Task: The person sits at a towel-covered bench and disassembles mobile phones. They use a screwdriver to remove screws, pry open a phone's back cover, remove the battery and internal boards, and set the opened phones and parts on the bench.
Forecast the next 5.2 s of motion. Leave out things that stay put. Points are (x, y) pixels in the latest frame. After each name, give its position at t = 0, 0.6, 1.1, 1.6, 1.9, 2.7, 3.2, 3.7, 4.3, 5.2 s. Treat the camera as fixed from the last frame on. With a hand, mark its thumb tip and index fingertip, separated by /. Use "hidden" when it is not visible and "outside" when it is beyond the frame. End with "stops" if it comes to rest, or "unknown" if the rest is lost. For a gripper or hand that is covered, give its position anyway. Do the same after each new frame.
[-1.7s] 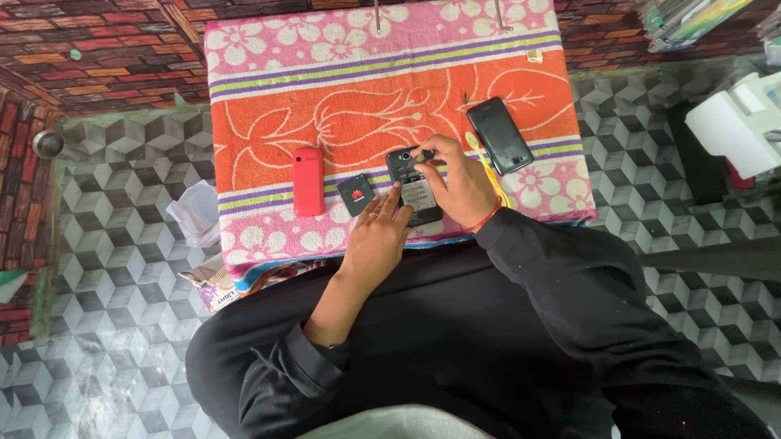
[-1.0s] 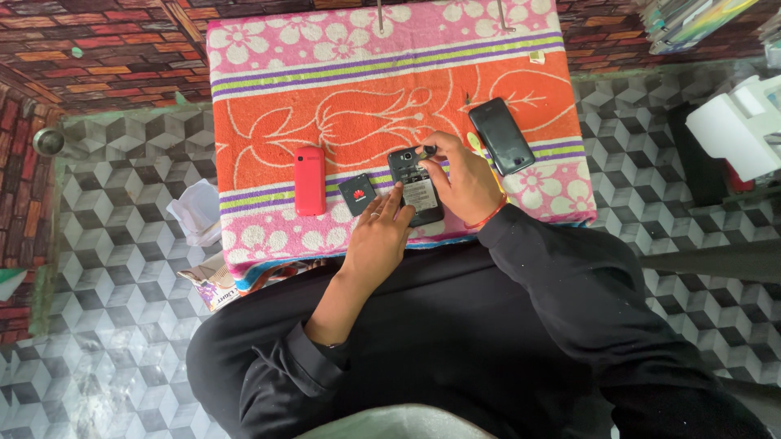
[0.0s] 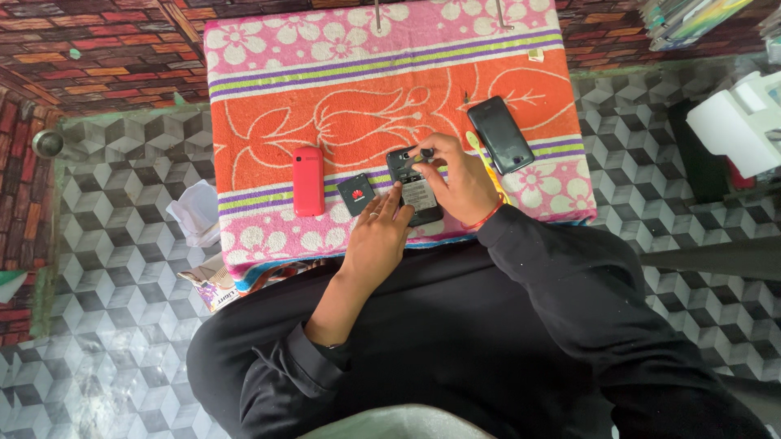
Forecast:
yellow-green and black screwdriver: (421, 157) (418, 159) (415, 165) (413, 169) (420, 159) (412, 176) (424, 162) (426, 156) (427, 159) (420, 155)
left hand: (407, 227)/(407, 210) (407, 228)/(406, 209) (407, 228)/(406, 209) (406, 227)/(406, 208) (407, 227)/(406, 209) (408, 227)/(405, 209) (409, 227)/(407, 209) (408, 227)/(406, 209) (404, 226)/(406, 206) (404, 230)/(387, 167)
right hand: (417, 168)/(426, 143) (413, 169)/(420, 146) (411, 175)/(420, 151) (411, 178)/(416, 154) (415, 173)/(422, 147) (418, 179)/(416, 160) (421, 173)/(428, 145) (427, 167)/(434, 138) (426, 171)/(433, 141) (415, 167)/(428, 131)

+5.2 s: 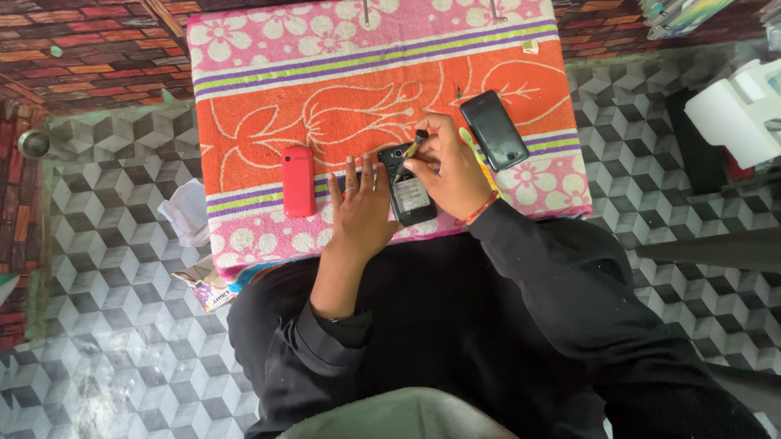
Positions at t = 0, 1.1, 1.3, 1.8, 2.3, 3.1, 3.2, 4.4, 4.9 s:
black smartphone with exposed back: (408, 184) (400, 186) (400, 184) (404, 185) (409, 185) (407, 192) (406, 194) (383, 193) (388, 202)
yellow-green and black screwdriver: (411, 151) (412, 189) (402, 190) (426, 157) (443, 163) (424, 152) stops
left hand: (397, 227)/(379, 164) (399, 230)/(378, 166) (401, 229)/(381, 166) (398, 231)/(379, 168) (415, 235)/(390, 148) (409, 238)/(412, 155) (409, 221)/(391, 146) (346, 171)/(381, 168) (347, 175)/(371, 171)
right hand: (407, 164)/(420, 127) (405, 204)/(404, 170) (394, 201)/(386, 162) (423, 180)/(420, 129) (430, 171)/(436, 138) (414, 183)/(409, 144) (414, 184)/(408, 146) (379, 219)/(390, 145) (401, 191)/(389, 154)

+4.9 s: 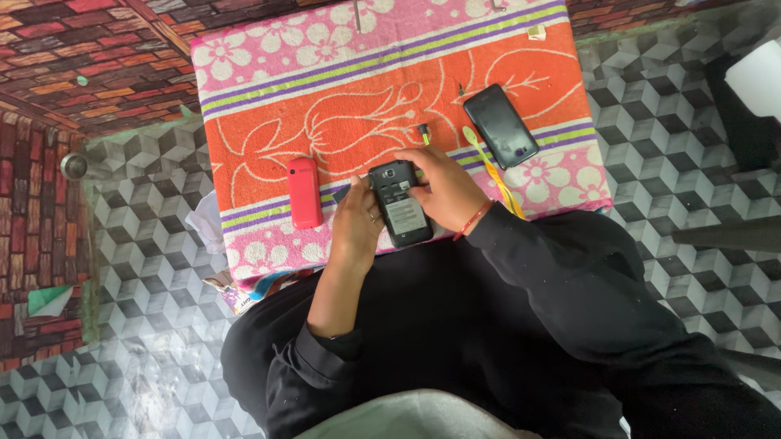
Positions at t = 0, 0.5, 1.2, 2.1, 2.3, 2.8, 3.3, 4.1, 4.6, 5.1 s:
black smartphone with exposed back: (400, 204) (410, 206) (411, 208) (410, 205) (410, 204) (409, 205) (405, 197) (409, 195) (412, 194) (415, 193)
yellow-green and black screwdriver: (430, 151) (441, 158) (456, 168) (388, 151) (389, 151) (385, 154) (380, 150) (383, 154) stops
left hand: (357, 179)/(381, 173) (394, 204)/(380, 163) (428, 261)/(406, 203) (467, 257)/(449, 201) (466, 255)/(451, 204) (463, 249)/(454, 209) (443, 235)/(428, 196) (441, 230)/(433, 192) (442, 234)/(434, 191) (448, 230)/(438, 191)
right hand: (412, 192)/(397, 156) (436, 165)/(427, 126) (454, 177)/(445, 128) (393, 169)/(398, 133) (393, 169)/(397, 134) (388, 170)/(392, 137) (386, 160)/(383, 132) (389, 163)/(387, 131) (394, 154)/(389, 128) (387, 161)/(390, 131)

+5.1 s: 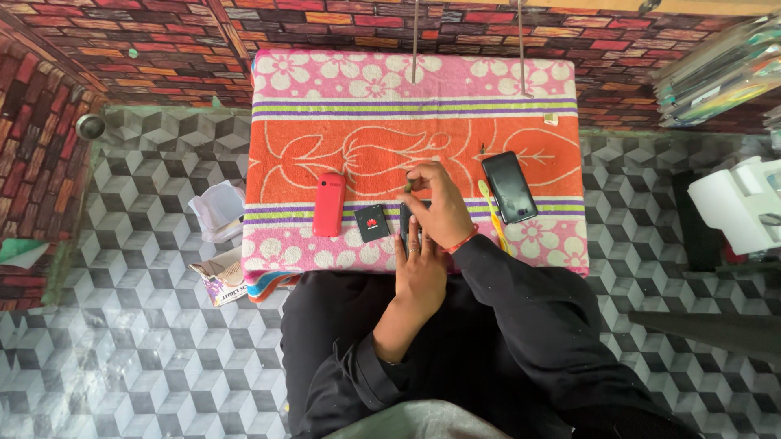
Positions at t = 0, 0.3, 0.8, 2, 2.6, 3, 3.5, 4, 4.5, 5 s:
black smartphone with exposed back: (415, 229) (417, 228) (417, 229) (417, 231) (422, 229) (421, 230) (421, 239) (427, 232) (430, 228) (432, 239)
yellow-green and black screwdriver: (408, 190) (405, 191) (408, 185) (405, 187) (450, 171) (457, 178) (469, 180) (480, 246) stops
left hand: (438, 269)/(435, 232) (438, 268)/(435, 229) (438, 263)/(436, 225) (440, 268)/(435, 233) (434, 264)/(438, 221) (445, 275)/(439, 220) (424, 287)/(425, 202) (429, 275)/(432, 199) (439, 267)/(417, 204) (413, 238)/(419, 225)
right hand: (402, 196)/(412, 172) (408, 196)/(415, 172) (411, 188)/(421, 164) (406, 201)/(411, 200) (447, 184)/(451, 182) (456, 189)/(458, 190) (463, 202)/(454, 196) (438, 236)/(444, 218) (443, 234)/(450, 226) (447, 236)/(444, 233)

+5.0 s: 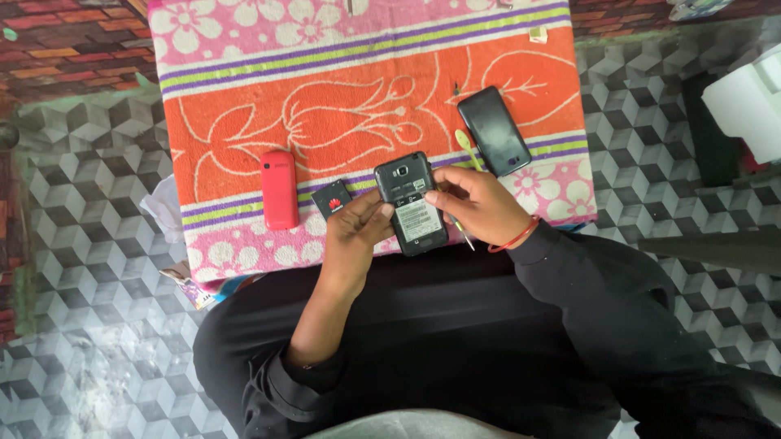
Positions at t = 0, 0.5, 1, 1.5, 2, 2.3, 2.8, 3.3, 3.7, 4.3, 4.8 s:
black smartphone with exposed back: (411, 204) (415, 210) (415, 206) (415, 206) (409, 206) (409, 206) (411, 205) (411, 217) (411, 219) (416, 223) (412, 216)
left hand: (389, 207)/(395, 188) (390, 211)/(397, 193) (387, 209)/(398, 192) (383, 207)/(398, 194) (377, 203)/(390, 192) (376, 203)/(389, 192) (382, 206)/(391, 190) (398, 213)/(393, 186) (400, 216)/(395, 187) (413, 223)/(405, 191) (408, 213)/(396, 184)
right hand: (428, 198)/(425, 194) (431, 206)/(429, 202) (433, 202)/(431, 197) (435, 202)/(432, 197) (434, 221)/(423, 191) (445, 221)/(424, 189) (415, 233)/(417, 176) (405, 253)/(395, 193) (411, 254)/(392, 199) (419, 252)/(398, 216) (412, 243)/(389, 190)

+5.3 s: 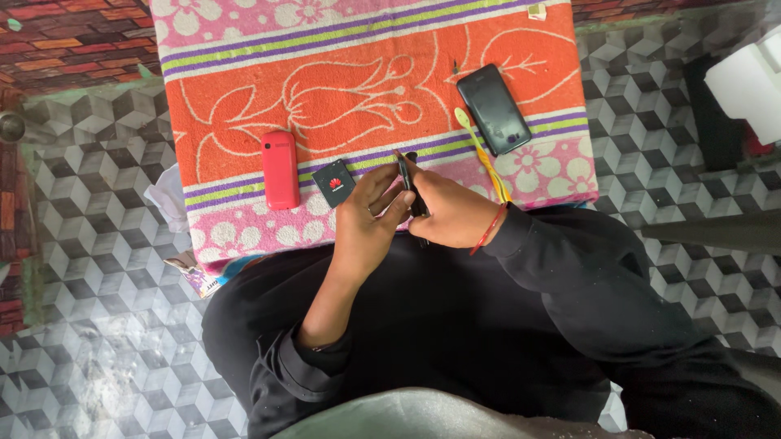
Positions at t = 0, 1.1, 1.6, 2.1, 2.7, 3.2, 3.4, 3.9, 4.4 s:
left hand: (409, 196)/(396, 168) (411, 194)/(398, 168) (414, 198)/(401, 167) (414, 198)/(402, 167) (418, 207)/(402, 166) stops
right hand: (409, 221)/(391, 171) (413, 183)/(402, 149) (409, 183)/(402, 154) (408, 181)/(403, 149) (420, 188)/(398, 168) (423, 190)/(402, 172) (419, 193)/(402, 176) (417, 198)/(394, 177) (413, 195)/(396, 158)

